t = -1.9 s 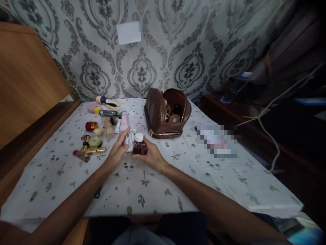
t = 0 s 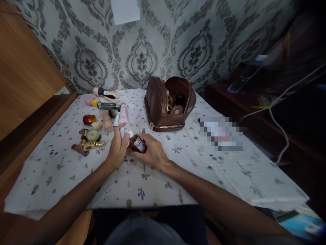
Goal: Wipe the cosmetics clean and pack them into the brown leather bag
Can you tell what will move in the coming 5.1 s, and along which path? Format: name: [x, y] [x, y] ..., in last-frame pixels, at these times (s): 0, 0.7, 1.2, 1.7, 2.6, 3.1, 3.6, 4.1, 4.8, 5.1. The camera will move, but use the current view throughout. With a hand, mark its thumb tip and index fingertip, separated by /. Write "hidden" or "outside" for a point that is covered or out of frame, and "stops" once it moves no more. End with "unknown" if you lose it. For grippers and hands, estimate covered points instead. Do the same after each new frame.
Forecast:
dark red bottle with white cap: [138, 144] [140, 139] [142, 141] [150, 133] [146, 143] [148, 140] [150, 141] [151, 144] [147, 142] [147, 145]
white wipe: [124, 133] [132, 136] [138, 138] [143, 144] [140, 139] [146, 151] [143, 147] [141, 139] [135, 141] [135, 144]
left hand: [128, 133]/[126, 125] [128, 140]/[135, 132] [132, 141]/[142, 134] [140, 148]/[151, 146] [134, 143]/[144, 136] [138, 152]/[147, 154] [137, 149]/[146, 149] [138, 142]/[142, 140] [137, 141]/[138, 136] [137, 143]/[142, 138]
right hand: [133, 151]/[134, 137] [133, 148]/[137, 130] [143, 130]/[138, 121] [148, 125]/[146, 123] [145, 132]/[142, 127] [146, 130]/[144, 127] [148, 129]/[147, 126] [146, 131]/[143, 128] [146, 134]/[144, 129] [143, 141]/[142, 135]

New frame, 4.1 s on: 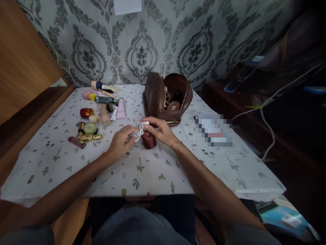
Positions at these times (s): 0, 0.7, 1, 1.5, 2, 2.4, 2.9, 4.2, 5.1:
dark red bottle with white cap: [148, 137] [143, 135] [143, 138] [147, 139] [146, 138] [144, 123] [144, 124] [129, 135] [135, 128]
white wipe: [138, 132] [132, 134] [132, 137] [139, 140] [139, 137] [138, 139] [133, 133] [119, 134] [121, 126]
left hand: [135, 136]/[139, 134] [134, 134]/[135, 130] [134, 136]/[139, 132] [138, 137]/[145, 134] [137, 134]/[146, 130] [136, 131]/[140, 131] [132, 129]/[134, 118] [119, 121]/[121, 129] [124, 127]/[126, 120]
right hand: [143, 125]/[140, 122] [143, 127]/[141, 123] [140, 134]/[139, 128] [145, 137]/[147, 132] [148, 134]/[151, 130] [151, 121]/[156, 116] [149, 122]/[155, 118] [132, 134]/[137, 133] [141, 125]/[145, 128]

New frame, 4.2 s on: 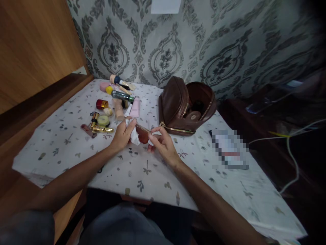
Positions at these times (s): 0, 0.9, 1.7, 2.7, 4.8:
dark red bottle with white cap: [143, 135] [150, 130] [193, 110] [198, 108] hidden
white wipe: [132, 132] [137, 124] [155, 135] [184, 131] [193, 126]
left hand: [136, 118]/[135, 127] [140, 126]/[142, 119] [163, 120]/[164, 129] [187, 132]/[194, 124] [202, 118]/[205, 113]
right hand: [148, 135]/[151, 134] [159, 128]/[160, 131] [207, 103]/[203, 107] [199, 109]/[201, 107] [204, 116]/[202, 112]

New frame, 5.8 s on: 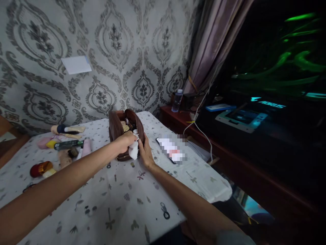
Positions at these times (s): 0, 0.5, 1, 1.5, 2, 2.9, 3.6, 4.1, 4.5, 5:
white wipe: [133, 149] [132, 155] hidden hidden hidden hidden hidden [67, 178] [87, 188] [86, 185]
small brown jar with black lid: [73, 153] [73, 153] [73, 153] [73, 153] [73, 153] [73, 153] [76, 156] [78, 158] [95, 171] [98, 166]
left hand: [140, 141]/[137, 137] [137, 141]/[135, 141] [117, 146]/[126, 138] [119, 155]/[129, 147] [119, 160]/[129, 147] [72, 169]/[68, 164] [72, 153]/[75, 150] [82, 162]/[82, 154] [96, 172]/[99, 166] [88, 194]/[94, 173]
right hand: [139, 139]/[143, 132] [140, 139]/[144, 132] [142, 142]/[140, 134] [142, 146]/[136, 148] [130, 154]/[129, 148] [97, 182]/[93, 187] [91, 183]/[91, 189] [91, 179]/[92, 167] [89, 180]/[92, 165] [95, 171]/[100, 160]

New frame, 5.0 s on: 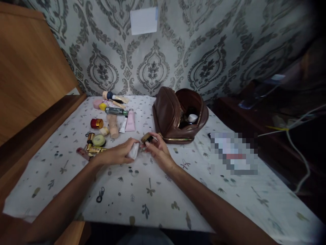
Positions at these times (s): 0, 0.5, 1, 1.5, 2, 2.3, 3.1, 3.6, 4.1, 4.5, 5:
white wipe: [133, 151] [134, 153] [139, 153] [137, 153] [136, 154] [139, 152] [132, 144] [136, 146] [137, 143] stops
small brown jar with black lid: [147, 140] [142, 146] [142, 141] [144, 143] [144, 148] [147, 150] [141, 155] [144, 147] [143, 148] [147, 146] [149, 142]
left hand: [135, 160]/[140, 143] [138, 140]/[143, 137] [142, 144]/[141, 135] [140, 139]/[137, 148] [138, 139]/[136, 146] [142, 147]/[141, 140] [138, 138]/[136, 147] [141, 157]/[142, 141] [135, 151]/[143, 140] [138, 149]/[147, 139] [143, 152]/[144, 141]
right hand: [145, 143]/[148, 134] [140, 152]/[140, 143] [142, 147]/[142, 138] [140, 150]/[143, 137] [141, 152]/[141, 142] [143, 154]/[141, 144] [137, 159]/[136, 148] [139, 153]/[143, 141] [139, 154]/[141, 142] [143, 150]/[144, 140] [143, 150]/[149, 140]

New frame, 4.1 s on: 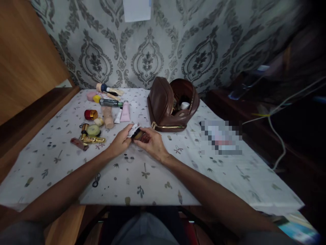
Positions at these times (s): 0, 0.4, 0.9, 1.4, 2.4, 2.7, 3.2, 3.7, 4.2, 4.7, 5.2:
white wipe: [132, 131] [135, 131] [134, 130] [133, 135] [131, 136] [131, 136] [131, 134] [129, 132] [130, 134] [137, 142] [135, 138]
small brown jar with black lid: [138, 135] [142, 132] [144, 128] [140, 134] [140, 130] [140, 129] [141, 130] [138, 131] [141, 129] [144, 127] [145, 130]
left hand: [131, 138]/[138, 128] [133, 135]/[142, 125] [138, 139]/[139, 128] [138, 139]/[140, 128] [139, 136]/[131, 142] [138, 136]/[131, 142] [136, 133]/[136, 134] [134, 134]/[137, 131] [136, 139]/[136, 139] [137, 143]/[139, 144] [136, 135]/[136, 138]
right hand: [134, 141]/[136, 130] [138, 136]/[139, 127] [138, 136]/[144, 127] [137, 138]/[139, 130] [137, 133]/[143, 127] [138, 133]/[143, 127] [139, 132]/[142, 126] [137, 135]/[139, 126] [139, 135]/[141, 125] [142, 131]/[145, 124] [144, 134]/[146, 126]

